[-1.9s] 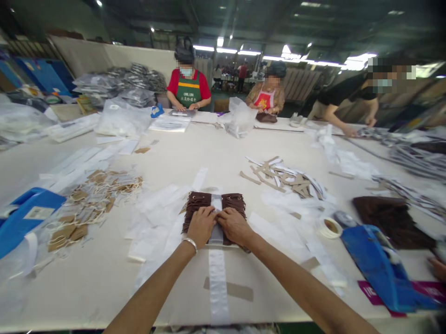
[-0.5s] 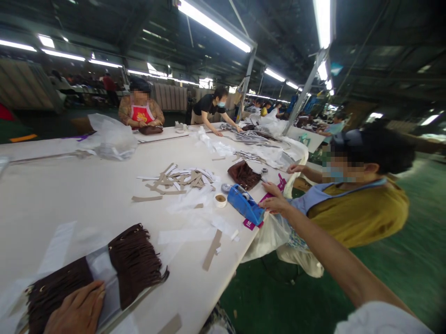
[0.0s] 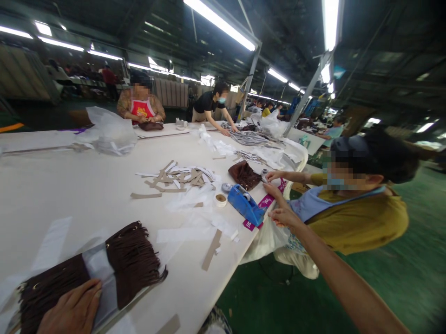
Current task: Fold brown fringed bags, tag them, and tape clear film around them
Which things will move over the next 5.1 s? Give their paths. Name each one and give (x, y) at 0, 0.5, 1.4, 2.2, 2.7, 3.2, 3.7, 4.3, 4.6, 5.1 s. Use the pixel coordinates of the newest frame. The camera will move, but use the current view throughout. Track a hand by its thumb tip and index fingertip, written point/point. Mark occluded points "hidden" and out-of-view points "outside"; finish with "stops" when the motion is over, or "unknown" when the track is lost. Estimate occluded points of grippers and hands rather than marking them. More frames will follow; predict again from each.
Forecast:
brown fringed bag with film band: hidden (81, 294) (76, 292) (77, 294) (85, 288) (85, 289) (85, 287) (81, 292) (81, 285) (81, 303)
piece of clear tape: hidden (208, 242) (91, 287) hidden hidden hidden hidden hidden hidden hidden

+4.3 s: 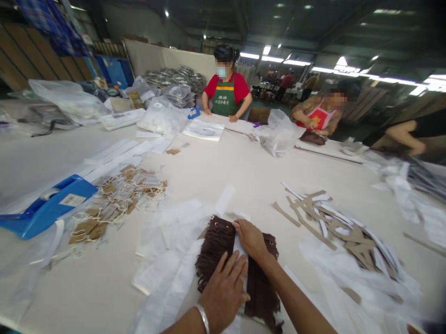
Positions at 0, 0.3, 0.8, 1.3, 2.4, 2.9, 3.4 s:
brown fringed bag with film band: (238, 267) (238, 259) (237, 279) (239, 301) (213, 201) (206, 185) (204, 187)
left hand: (249, 297)/(251, 266) (244, 290)/(247, 260) (247, 315)/(245, 279) outside (192, 192)/(197, 187) (193, 187)/(198, 186) (195, 184)/(200, 183)
right hand: (237, 224)/(236, 225) (234, 221)/(237, 226) (233, 228)/(237, 231) (231, 248)/(235, 251) (225, 175)/(221, 180) (216, 173)/(215, 179) (219, 203)/(217, 186)

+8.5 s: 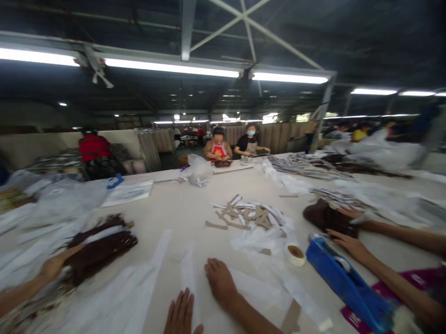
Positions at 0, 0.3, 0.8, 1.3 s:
left hand: (196, 318)/(194, 297) (200, 328)/(194, 294) (199, 329)/(194, 295) unknown
right hand: (211, 274)/(206, 266) (213, 273)/(205, 266) (213, 274)/(206, 266) (210, 301)/(203, 287)

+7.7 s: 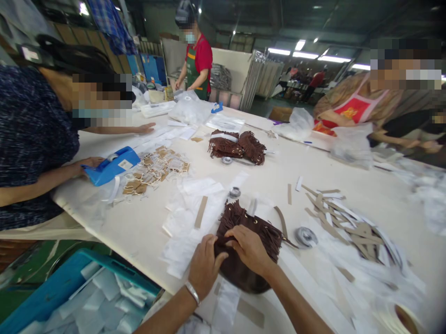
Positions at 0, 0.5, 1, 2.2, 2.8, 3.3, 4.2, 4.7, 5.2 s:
left hand: (224, 253)/(219, 240) (227, 245)/(221, 243) (226, 251)/(228, 239) (236, 289)/(244, 279) (233, 274)/(237, 273) (222, 272)/(227, 265) (232, 268)/(230, 270) (232, 268)/(228, 269) (229, 271)/(228, 269)
right hand: (231, 242)/(227, 239) (267, 266)/(279, 251) (272, 285)/(269, 272) (253, 272)/(248, 261) (250, 288)/(243, 269) (247, 289)/(240, 272) (250, 270)/(244, 252) (264, 249)/(261, 230) (235, 227)/(229, 217)

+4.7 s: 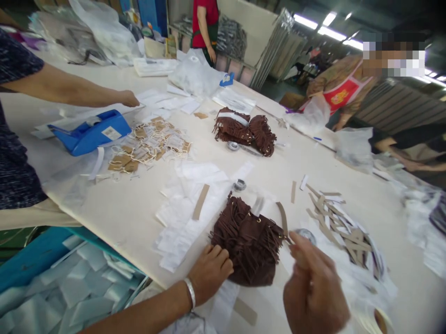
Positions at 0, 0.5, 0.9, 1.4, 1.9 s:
left hand: (232, 271)/(229, 271) (229, 272)/(227, 271) (214, 262)/(220, 254) (211, 248)/(220, 246) (215, 246)/(221, 245)
right hand: (279, 265)/(280, 244) (243, 230)/(237, 217) (228, 194)/(231, 198) (230, 192)/(234, 196) (234, 191)/(237, 195)

